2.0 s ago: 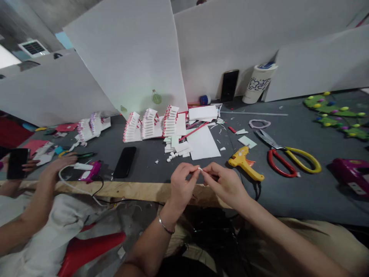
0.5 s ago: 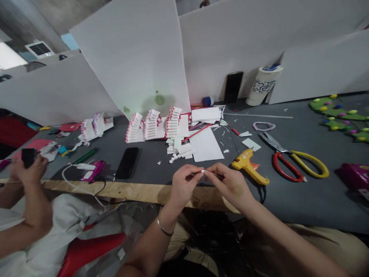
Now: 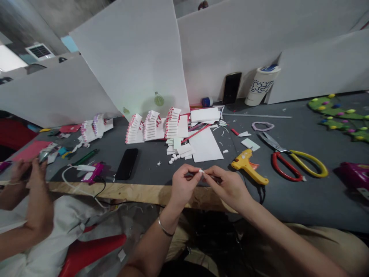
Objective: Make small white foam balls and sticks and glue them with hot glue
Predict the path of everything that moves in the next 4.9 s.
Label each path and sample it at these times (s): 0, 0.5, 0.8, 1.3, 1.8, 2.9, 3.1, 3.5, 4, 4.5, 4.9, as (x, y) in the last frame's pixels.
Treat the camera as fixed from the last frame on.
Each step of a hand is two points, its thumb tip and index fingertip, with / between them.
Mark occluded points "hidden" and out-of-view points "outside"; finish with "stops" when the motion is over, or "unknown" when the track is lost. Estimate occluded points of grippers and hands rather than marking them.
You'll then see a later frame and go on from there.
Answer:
left hand: (201, 173)/(200, 173) (204, 173)/(206, 172) (203, 169)/(206, 166) (206, 169)/(202, 169) (208, 177)/(204, 177) (206, 172)/(204, 171) (206, 171)/(205, 170) (209, 176)/(206, 176) (211, 173)/(209, 173) (207, 172)/(206, 173) (204, 173)/(207, 174)
right hand: (205, 177)/(203, 178) (208, 173)/(206, 176) (208, 172)/(206, 174) (210, 173)/(205, 173) (208, 176)/(208, 181) (210, 174)/(210, 176) (210, 173)/(212, 177) (209, 175)/(209, 179) (210, 170)/(212, 178) (209, 171)/(212, 180) (208, 176)/(209, 180)

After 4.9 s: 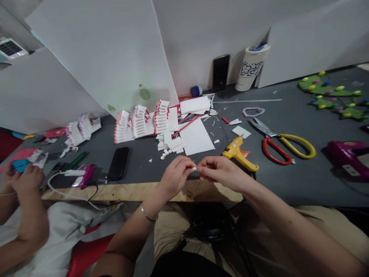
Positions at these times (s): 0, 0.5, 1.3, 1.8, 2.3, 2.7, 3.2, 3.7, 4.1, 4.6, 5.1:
small white foam piece: (194, 168) (195, 163) (191, 164) (193, 165) (190, 167) (189, 173) (190, 172) (190, 172) (192, 171) (191, 176) (190, 173)
left hand: (192, 169)/(196, 169) (193, 169)/(198, 162) (191, 165)/(193, 164) (195, 168)/(195, 163) (193, 169)/(192, 168) (194, 178)/(187, 175) (191, 175)/(189, 171) (186, 172)/(190, 172) (191, 175)/(195, 170) (192, 178)/(191, 176) (187, 173)/(191, 171)
right hand: (196, 171)/(198, 174) (196, 166)/(196, 168) (196, 168)/(195, 171) (198, 169)/(195, 171) (197, 170)/(194, 172) (193, 175)/(191, 179) (191, 172)/(193, 177) (190, 175)/(192, 178) (192, 172)/(194, 176) (191, 178)/(195, 181) (194, 175)/(192, 179)

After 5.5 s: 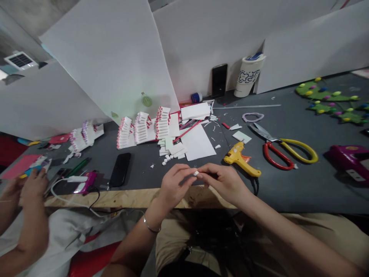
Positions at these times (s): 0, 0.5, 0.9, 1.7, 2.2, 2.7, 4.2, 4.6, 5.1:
left hand: (193, 178)/(196, 171) (196, 176)/(198, 172) (193, 175)/(196, 171) (197, 173)/(196, 171) (197, 172)/(197, 164) (199, 175)/(192, 170) (197, 170)/(194, 168) (196, 171)/(194, 169) (199, 174)/(200, 169)
right hand: (198, 175)/(194, 177) (198, 174)/(200, 178) (197, 174)/(200, 179) (198, 172)/(202, 174) (199, 172)/(197, 173) (198, 174)/(196, 174) (199, 171)/(197, 171) (198, 173)/(202, 174) (198, 172)/(201, 175)

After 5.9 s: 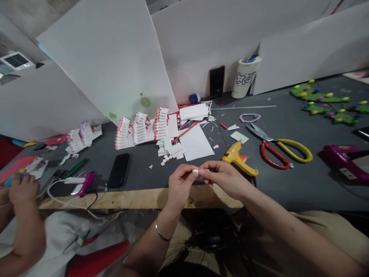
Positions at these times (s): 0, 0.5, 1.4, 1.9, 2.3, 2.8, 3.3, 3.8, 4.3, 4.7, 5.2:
left hand: (197, 172)/(198, 170) (195, 171)/(193, 170) (196, 171)/(197, 169) (195, 166)/(193, 166) (197, 167)/(196, 167) (197, 168)/(196, 168) (199, 169)/(197, 169) (200, 169)/(197, 169) (199, 168)/(197, 168) (201, 165)/(196, 163) (200, 170)/(199, 164)
right hand: (197, 172)/(201, 176) (195, 172)/(198, 173) (200, 170)/(197, 172) (200, 169)/(198, 170) (202, 167)/(200, 169) (200, 170)/(197, 172) (201, 169)/(200, 169) (202, 170)/(201, 171) (202, 167)/(202, 170) stops

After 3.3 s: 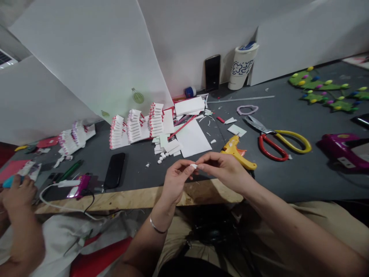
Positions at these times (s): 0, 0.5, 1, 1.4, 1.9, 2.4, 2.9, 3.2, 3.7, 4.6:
small white foam piece: (194, 166) (195, 166) (195, 165) (195, 163) (195, 162) (195, 162) (196, 163) (196, 161) (196, 142) (198, 145)
yellow hot glue gun: (234, 150) (234, 150) (234, 150) (234, 150) (234, 150) (234, 150) (234, 150) (234, 150) (231, 149) (223, 157)
left hand: (195, 167)/(194, 167) (196, 167)/(194, 167) (196, 166)/(194, 166) (197, 163)/(193, 160) (196, 167)/(196, 162) (196, 167)/(195, 161) (198, 166)/(196, 162) (196, 162)/(194, 160) (194, 144)/(194, 144) (197, 145)/(197, 147)
right hand: (198, 167)/(197, 167) (198, 167)/(198, 168) (199, 164)/(199, 167) (198, 163)/(200, 165) (199, 163)/(199, 165) (198, 163)/(198, 162) (198, 162)/(198, 163) (214, 152)/(212, 150) (235, 159)/(235, 154) (218, 168)/(231, 173)

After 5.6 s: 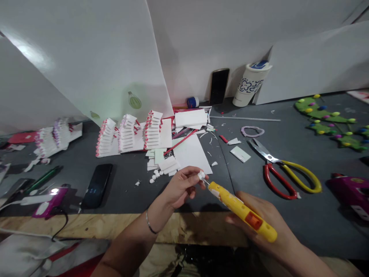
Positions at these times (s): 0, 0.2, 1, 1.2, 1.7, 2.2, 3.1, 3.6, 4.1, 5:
small white foam piece: (201, 175) (202, 174) (197, 172) (199, 176) (211, 186) (211, 188) (211, 189) (214, 193) (211, 186) (203, 176)
yellow hot glue gun: (236, 205) (236, 205) (244, 177) (237, 182) (234, 172) (234, 172) (234, 172) (234, 172) (234, 172) (236, 182)
left hand: (202, 177)/(200, 176) (203, 176)/(201, 175) (195, 172)/(196, 176) (199, 178)/(200, 180) (213, 189)/(211, 187) (213, 189)/(212, 186) (215, 190)/(214, 189) (219, 195)/(214, 194) (213, 186)/(213, 186) (204, 177)/(203, 175)
right hand: (224, 215)/(245, 221) (224, 215)/(245, 220) (233, 190)/(246, 182) (234, 196)/(239, 182) (219, 182)/(214, 181) (215, 188)/(212, 190) (217, 188)/(215, 192) (215, 192)/(220, 193) (219, 188)/(214, 191) (233, 189)/(236, 179)

